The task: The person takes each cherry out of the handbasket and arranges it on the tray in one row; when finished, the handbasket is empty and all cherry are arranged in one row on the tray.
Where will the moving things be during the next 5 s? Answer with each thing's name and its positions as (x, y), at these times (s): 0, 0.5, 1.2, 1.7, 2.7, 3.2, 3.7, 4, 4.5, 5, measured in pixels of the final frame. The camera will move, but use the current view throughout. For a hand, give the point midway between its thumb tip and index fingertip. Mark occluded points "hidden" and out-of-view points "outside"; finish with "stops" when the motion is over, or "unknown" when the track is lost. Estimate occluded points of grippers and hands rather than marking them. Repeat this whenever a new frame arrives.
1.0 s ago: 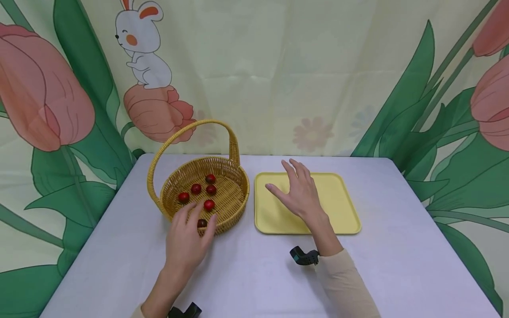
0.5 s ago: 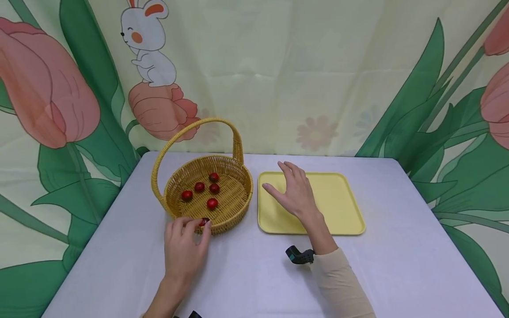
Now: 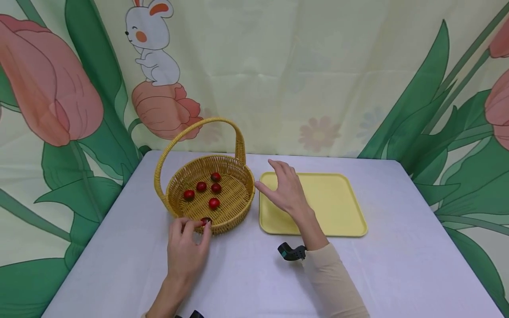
red cherry: (214, 203) (214, 203) (214, 203) (212, 202) (215, 194) (231, 181) (260, 167) (269, 173) (270, 179) (271, 179)
right hand: (264, 172) (241, 174) (213, 183) (210, 201) (215, 198) (228, 183) (261, 167) (271, 173) (272, 179) (272, 180)

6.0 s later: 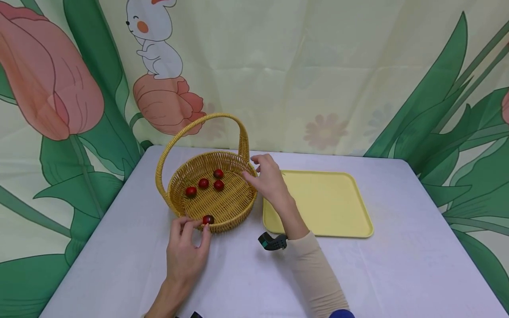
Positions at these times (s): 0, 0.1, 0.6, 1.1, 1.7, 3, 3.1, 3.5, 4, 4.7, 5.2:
red cherry: (208, 219) (208, 219) (208, 219) (208, 219) (207, 220) (244, 178) (247, 176) (270, 170) (286, 173) (288, 177) (287, 178)
right hand: (250, 167) (242, 170) (215, 188) (204, 210) (209, 223) (246, 179) (250, 177) (272, 171) (288, 173) stops

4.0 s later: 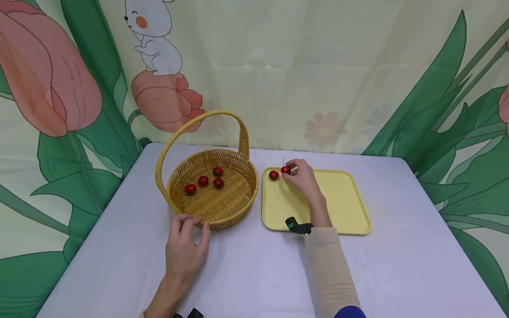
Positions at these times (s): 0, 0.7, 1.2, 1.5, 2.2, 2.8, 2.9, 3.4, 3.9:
right hand: (288, 171) (289, 176) (290, 173) (292, 167) (278, 158) (243, 161) (238, 164) (219, 175) (213, 183)

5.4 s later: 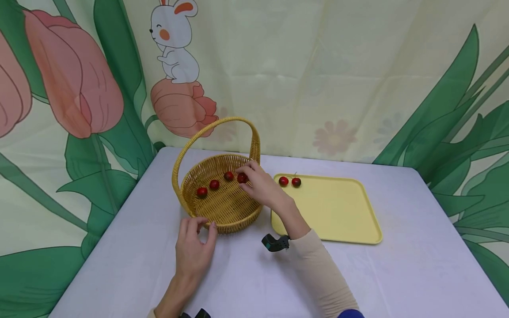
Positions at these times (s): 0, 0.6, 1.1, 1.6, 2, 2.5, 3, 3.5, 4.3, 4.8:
red cherry: (243, 178) (276, 174) (296, 173) (308, 177) (310, 180) stops
right hand: (241, 179) (275, 175) (297, 174) (310, 176) (311, 180) (311, 183) (311, 182) (315, 175) (291, 162) (260, 160)

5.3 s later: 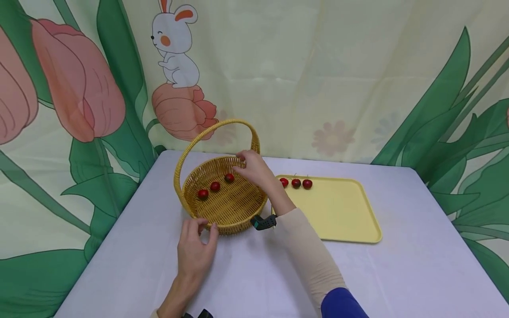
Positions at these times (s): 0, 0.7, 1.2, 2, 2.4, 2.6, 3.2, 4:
red cherry: (229, 178) (228, 178) (228, 178) (227, 172) (233, 170) (237, 172) (259, 176) (295, 180)
right hand: (236, 162) (227, 168) (227, 181) (227, 176) (232, 173) (237, 174) (260, 178) (297, 182)

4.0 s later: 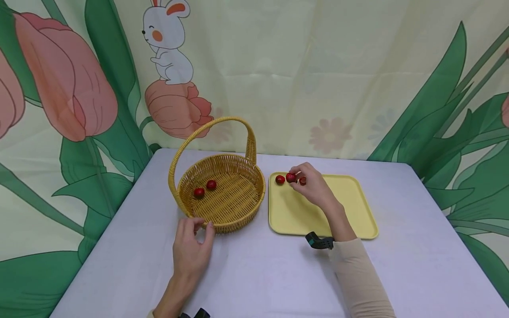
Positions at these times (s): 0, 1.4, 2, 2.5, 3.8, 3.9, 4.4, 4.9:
red cherry: (291, 178) (314, 181) stops
right hand: (294, 180) (318, 181) (320, 179) (322, 173) (262, 154) (256, 154) (229, 157) (220, 164)

